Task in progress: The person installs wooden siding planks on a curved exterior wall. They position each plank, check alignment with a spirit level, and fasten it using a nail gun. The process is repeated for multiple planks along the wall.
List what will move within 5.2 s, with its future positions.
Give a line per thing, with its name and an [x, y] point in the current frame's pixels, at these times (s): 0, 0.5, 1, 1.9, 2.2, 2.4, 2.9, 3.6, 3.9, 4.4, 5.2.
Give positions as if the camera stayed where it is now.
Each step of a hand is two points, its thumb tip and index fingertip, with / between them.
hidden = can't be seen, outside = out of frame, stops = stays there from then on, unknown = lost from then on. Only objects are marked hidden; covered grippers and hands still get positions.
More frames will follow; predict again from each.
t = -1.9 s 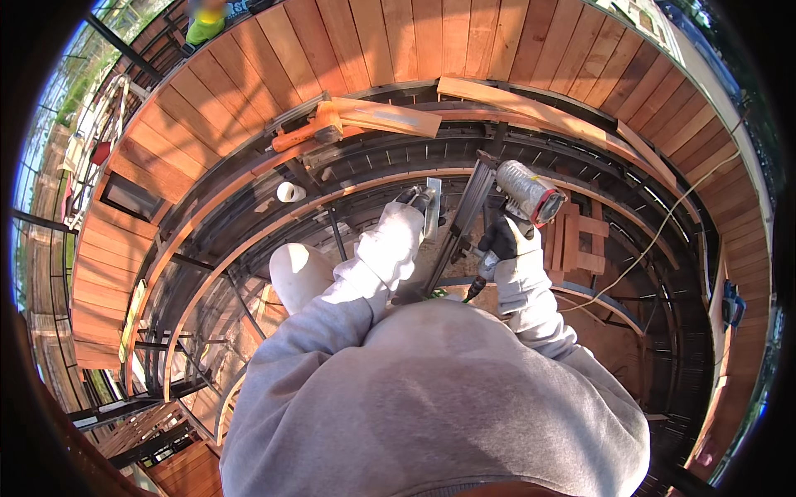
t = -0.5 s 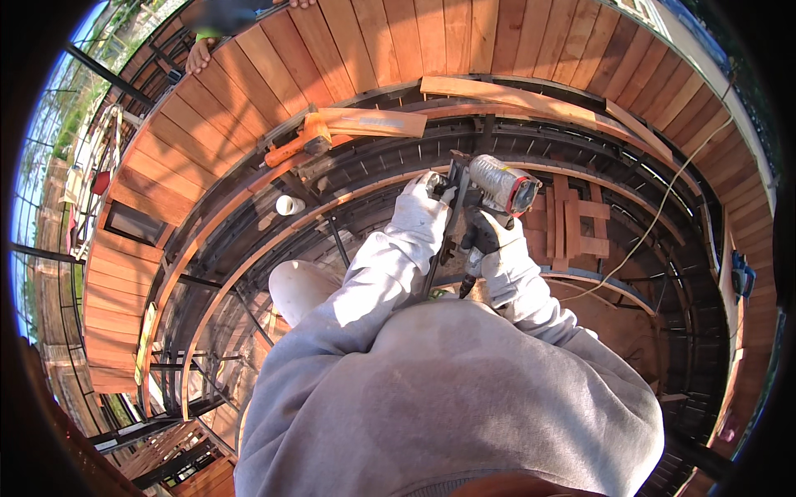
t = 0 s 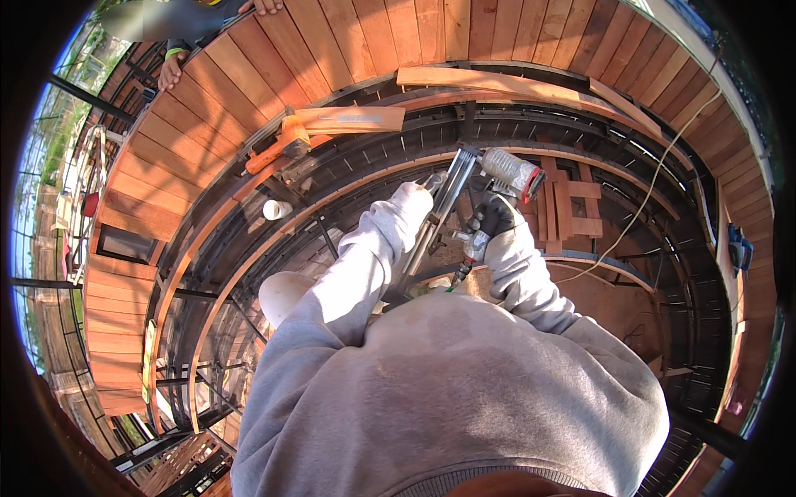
pneumatic nail gun: [483, 186] [491, 199] [529, 215] [527, 222] [532, 218] [529, 221] [534, 222] [539, 226] [550, 228] [570, 246] [413, 263]
silver strip of nails: [440, 184] [464, 185] hidden hidden hidden hidden hidden hidden hidden hidden hidden
green coiled air hose: [429, 290] [429, 290] [429, 290] [437, 285] [434, 279] [423, 280] [404, 276] [467, 294] [467, 294] [467, 294] hidden
left hand: [432, 199]/[434, 204] [450, 204]/[447, 210] [380, 232]/[386, 229] [401, 250]/[406, 245] [392, 248]/[393, 240] [384, 250]/[382, 251] [372, 259]/[368, 261] [382, 239]/[395, 240] [403, 191]/[436, 201] [452, 249]/[455, 246] [353, 363]/[354, 362]
right hand: [494, 195]/[486, 198] [499, 208]/[491, 213] [548, 219]/[534, 206] [553, 225]/[536, 213] [556, 224]/[539, 212] [552, 224]/[536, 213] [558, 232]/[543, 214] [555, 238]/[541, 220] [563, 244]/[546, 223] [566, 252]/[560, 245] [419, 284]/[427, 282]

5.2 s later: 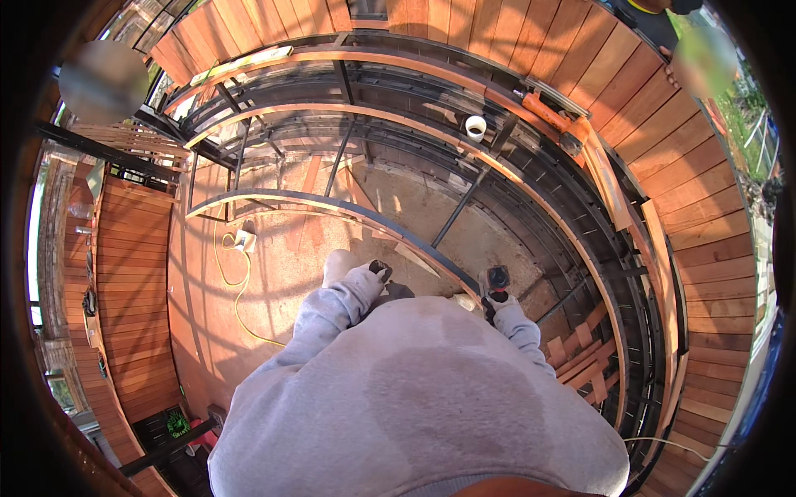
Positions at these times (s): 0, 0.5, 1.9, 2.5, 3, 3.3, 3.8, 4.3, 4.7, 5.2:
pneumatic nail gun: [498, 283] [491, 317] [454, 204] [410, 154] [416, 140] [421, 140] [421, 113] [426, 117] stops
left hand: [380, 277]/[379, 276] [286, 274]/[290, 282] [350, 92]/[353, 83] [350, 81]/[344, 62] [351, 82]/[347, 63] [351, 83]/[346, 63] [359, 62]/[350, 50] outside [395, 29]/[390, 19] [348, 132]/[348, 135]
right hand: [482, 298]/[486, 304] [479, 316]/[473, 325] [438, 201]/[449, 207] [418, 154]/[423, 141] [419, 144]/[423, 130] [418, 142]/[427, 130] [409, 113]/[413, 99] [428, 70]/[440, 68] [431, 69]/[443, 67] [437, 74]/[446, 74]

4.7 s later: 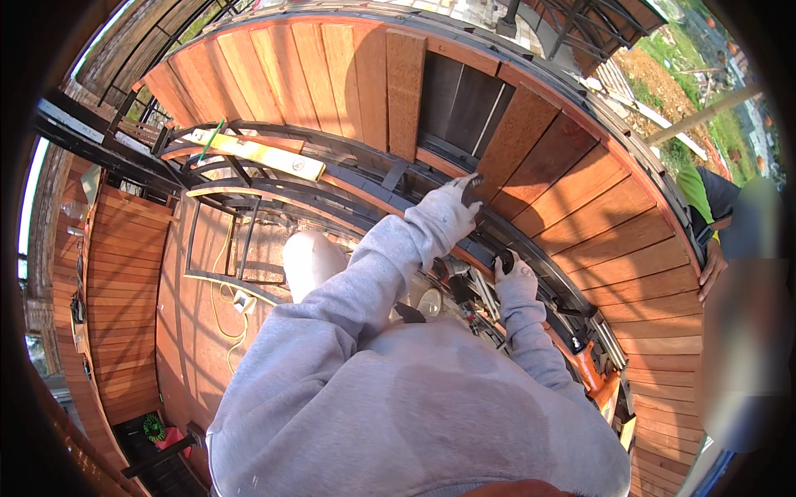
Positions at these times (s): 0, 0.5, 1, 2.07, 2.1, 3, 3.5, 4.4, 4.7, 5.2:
short wooden siding plank: [404, 94] [404, 94] [404, 94] [410, 90] [410, 92] [419, 123] [486, 124] [489, 128] [486, 122] [493, 124]
left hand: [478, 213]/[476, 183] [383, 309]/[381, 305] [324, 284]/[324, 276] [335, 216]/[341, 213] [333, 214]/[341, 212] [414, 154]/[424, 140] [476, 143]/[486, 135] [454, 171]/[462, 171] [444, 167]/[444, 167] [457, 173]/[455, 164]
right hand: [499, 259]/[511, 251] [502, 264]/[511, 257] [502, 261]/[509, 255] [432, 116]/[453, 99] [431, 117]/[451, 99] [468, 220]/[491, 207] [484, 241]/[501, 237] stops

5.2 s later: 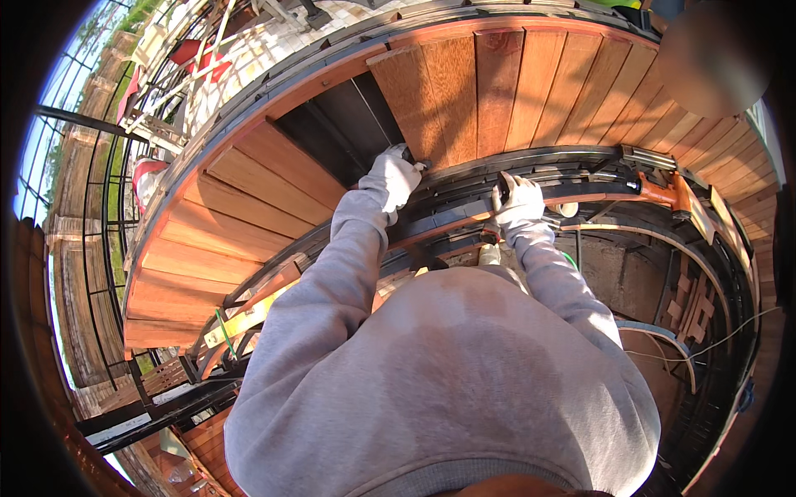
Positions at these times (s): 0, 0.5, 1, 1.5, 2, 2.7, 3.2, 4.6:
short wooden siding plank: [405, 99] [397, 103] [388, 106] [390, 104] [413, 106] [407, 119] stops
yellow spirit level: [249, 318] [249, 318] [249, 318] [249, 318] [249, 318] [249, 318] [229, 354] [231, 166]
green carpenter pencil: [225, 332] [225, 332] [225, 332] [225, 332] [225, 332] [225, 332] [225, 332] [207, 125]
left hand: [419, 162]/[409, 157] [419, 165]/[414, 152] [404, 164]/[406, 153] [406, 166]/[405, 154] [418, 173]/[412, 161] [374, 301]/[373, 294] [313, 340]/[307, 336] [191, 172]/[185, 157]
right hand: [497, 189]/[505, 172] [494, 190]/[503, 173] [492, 190]/[502, 172] [492, 190]/[501, 171] [495, 188]/[502, 171] [425, 238]/[410, 205] [329, 285]/[302, 260] [463, 275]/[476, 236]

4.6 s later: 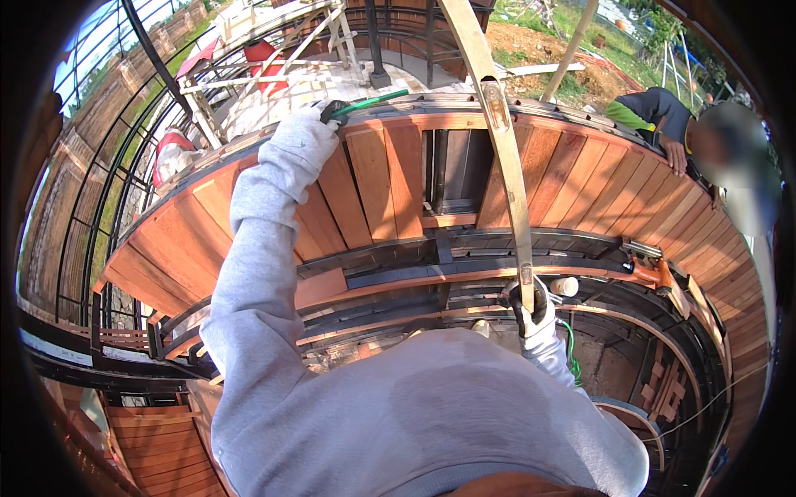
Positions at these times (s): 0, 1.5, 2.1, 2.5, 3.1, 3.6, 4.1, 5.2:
yellow spirit level: [500, 124] [498, 112] [496, 108] [496, 96] [524, 98] [456, 105] [416, 156] [511, 104]
left hand: [332, 127]/[329, 113] [465, 190]/[466, 171] [468, 190]/[467, 175] [472, 195]/[468, 181] [473, 194]/[465, 176] [459, 198]/[440, 181] [447, 209]/[428, 204] [484, 178]/[473, 165]
right hand: [512, 302]/[524, 276] [497, 253]/[505, 240] [492, 271]/[498, 259] [492, 270]/[498, 258] [488, 271]/[494, 260] [494, 272]/[496, 261] [495, 276]/[494, 267] [503, 278]/[503, 264]

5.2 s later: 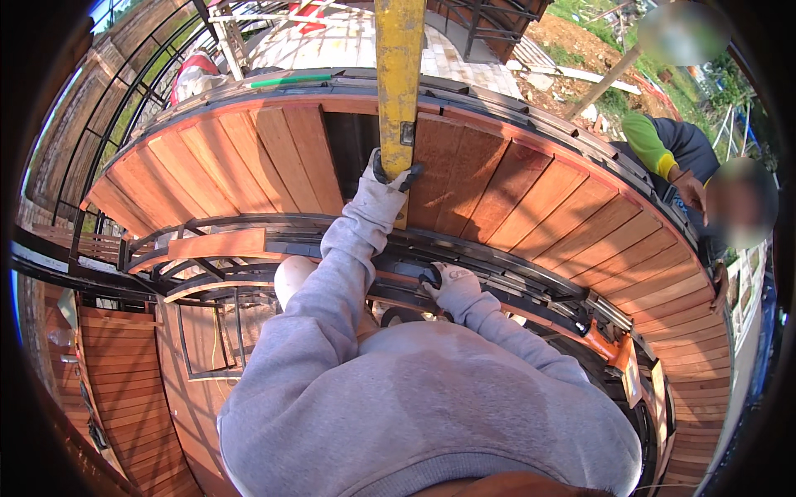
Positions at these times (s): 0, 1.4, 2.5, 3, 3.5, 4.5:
yellow spirit level: [398, 87] [418, 95] [430, 57] [424, 68] [418, 63] [417, 71]
left hand: [414, 170]/[403, 152] [431, 157]/[420, 136] [432, 159]/[424, 137] [430, 161]/[424, 142] [427, 160]/[420, 142] [425, 168]/[419, 150]
right hand: [424, 284]/[435, 267] [427, 288]/[438, 264] [426, 291]/[433, 259] [425, 290]/[431, 262] [425, 289]/[431, 261] [461, 147]/[456, 116]

